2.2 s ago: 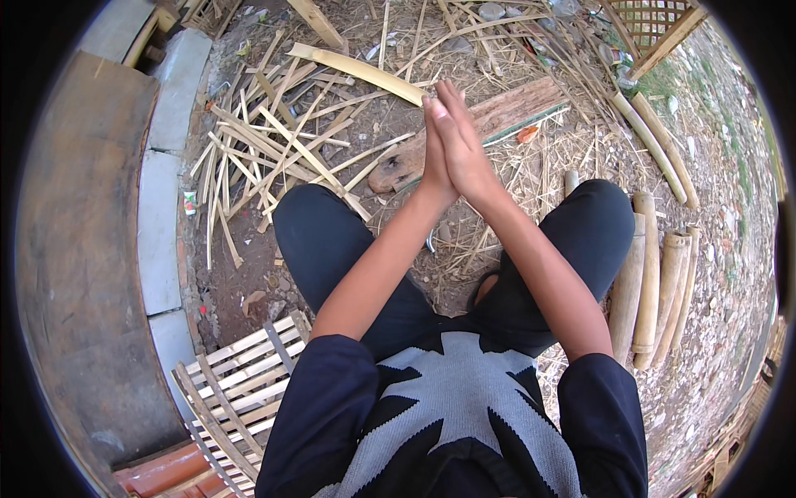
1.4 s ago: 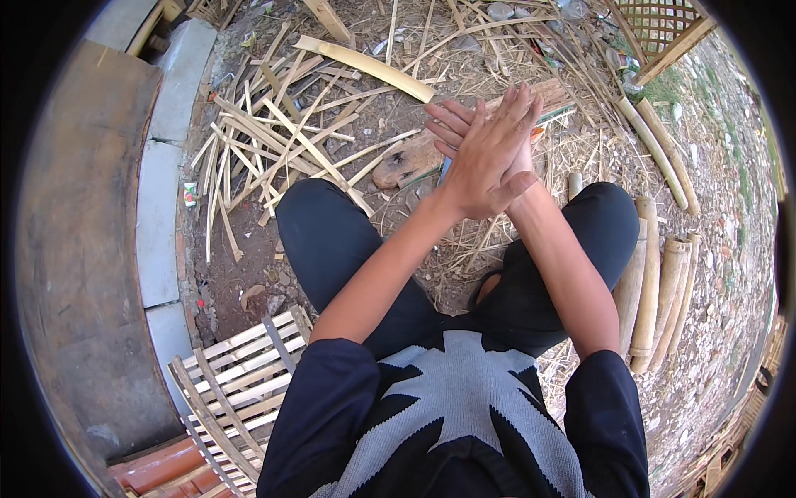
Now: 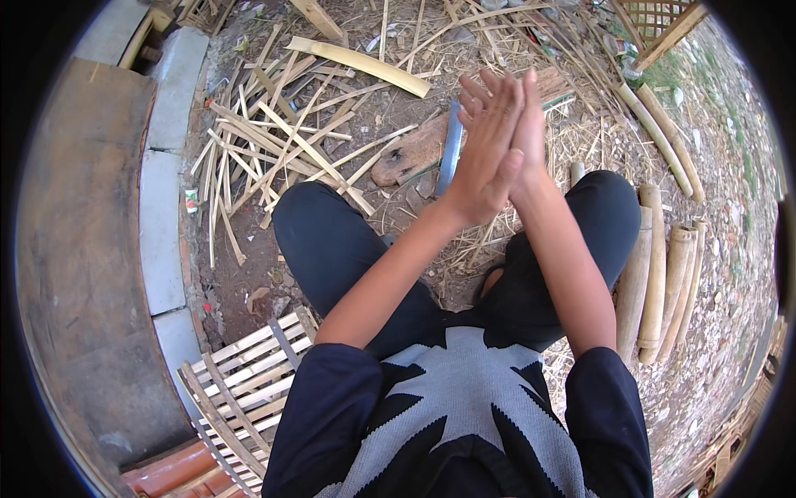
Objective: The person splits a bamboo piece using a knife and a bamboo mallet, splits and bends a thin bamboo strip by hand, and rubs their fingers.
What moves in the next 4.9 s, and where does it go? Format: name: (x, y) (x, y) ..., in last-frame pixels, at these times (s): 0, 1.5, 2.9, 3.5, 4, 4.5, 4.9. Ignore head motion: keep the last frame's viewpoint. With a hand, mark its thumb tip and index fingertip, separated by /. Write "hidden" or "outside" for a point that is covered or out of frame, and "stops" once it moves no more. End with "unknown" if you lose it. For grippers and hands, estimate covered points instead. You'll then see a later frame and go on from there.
left hand: (511, 149)/(508, 80) (477, 102)/(471, 90) (473, 103)/(470, 93) (473, 106)/(475, 95) (469, 103)/(470, 91) (471, 99)/(467, 92) (453, 85)/(460, 97)
right hand: (532, 73)/(488, 74) (573, 57)/(492, 38) (549, 56)/(472, 47) (547, 56)/(470, 47) unknown

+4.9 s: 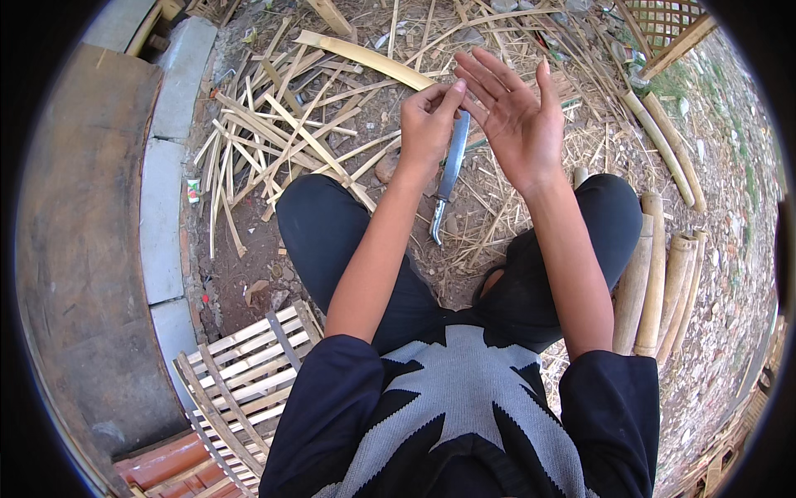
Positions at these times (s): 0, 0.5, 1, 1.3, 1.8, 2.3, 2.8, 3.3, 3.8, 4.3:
left hand: (462, 84)/(468, 97) (442, 76)/(453, 112) (468, 86)/(483, 115) (465, 88)/(481, 101) (446, 80)/(469, 95) (456, 79)/(481, 89) (445, 80)/(454, 106) (449, 84)/(472, 98) stops

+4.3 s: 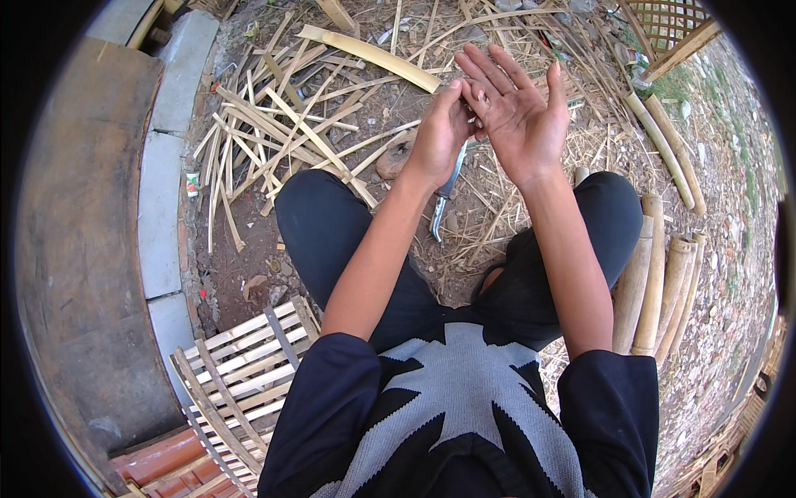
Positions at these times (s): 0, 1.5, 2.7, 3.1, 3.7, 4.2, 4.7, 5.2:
left hand: (453, 81)/(476, 96) (449, 82)/(467, 101) (453, 89)/(469, 102) (450, 82)/(473, 101) (470, 104)/(484, 104) (473, 91)/(489, 105) (491, 118)/(499, 120) (488, 137)/(490, 129)
right hand: (562, 66)/(486, 49) (557, 63)/(483, 48) (555, 63)/(482, 49) (555, 63)/(482, 49) (542, 60)/(481, 53) (531, 62)/(474, 58) (483, 76)/(461, 79) (465, 86)/(444, 101)

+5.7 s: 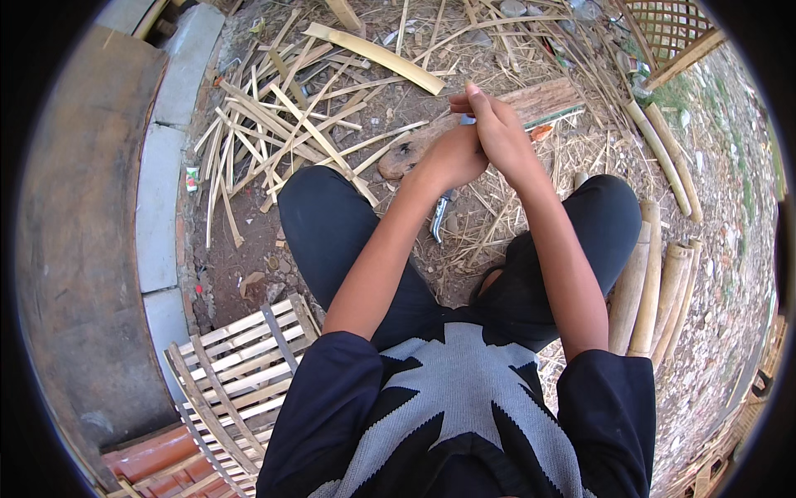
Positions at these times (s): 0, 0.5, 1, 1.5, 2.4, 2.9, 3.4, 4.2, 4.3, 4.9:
left hand: (490, 149)/(489, 139) (489, 161)/(490, 147) (492, 150)/(489, 133) (505, 147)/(492, 128) (503, 139)/(490, 129) (489, 117)/(482, 118) (475, 98)/(484, 105) (472, 98)/(480, 98) (473, 98)/(480, 99) (474, 99)/(484, 105)
right hand: (471, 84)/(454, 101) (453, 100)/(447, 118) (457, 96)/(454, 114) (466, 87)/(455, 103) (473, 81)/(453, 94) (474, 81)/(454, 94) (465, 89)/(452, 82) (458, 94)/(453, 83) stops

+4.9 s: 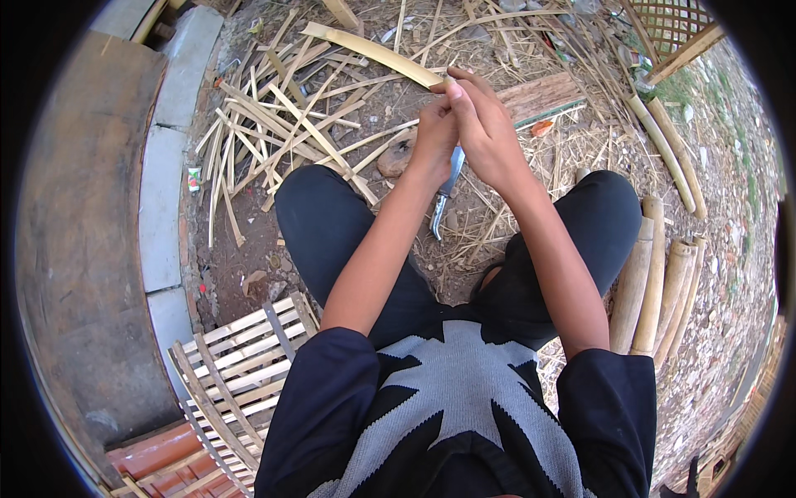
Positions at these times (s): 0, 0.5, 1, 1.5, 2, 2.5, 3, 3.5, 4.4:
left hand: (470, 95)/(480, 102) (472, 100)/(482, 107) (450, 94)/(475, 93) (447, 89)/(479, 87) (435, 79)/(482, 78) (444, 84)/(506, 92) (488, 93)/(500, 114) (480, 86)/(505, 98) (387, 86)/(426, 77)
right hand: (451, 90)/(444, 84) (453, 89)/(443, 85) (454, 91)/(439, 90) (441, 103)/(444, 99) (423, 116)/(456, 64) (420, 140)/(427, 92) (425, 116)/(434, 100) (429, 111)/(441, 100) (399, 142)/(428, 93)

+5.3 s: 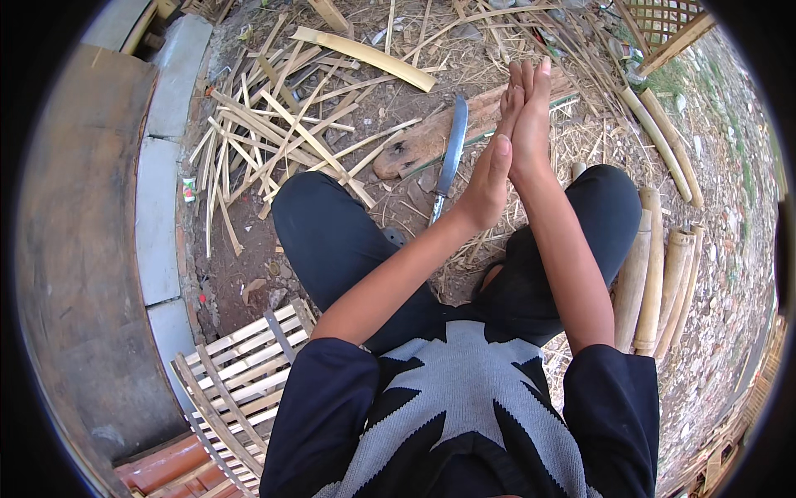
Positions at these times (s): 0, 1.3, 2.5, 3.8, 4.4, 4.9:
right hand: (549, 68)/(528, 65) (535, 60)/(502, 44) (605, 60)/(510, 19) (530, 126)/(508, 17) (523, 117)/(501, 21) (524, 112)/(497, 21)

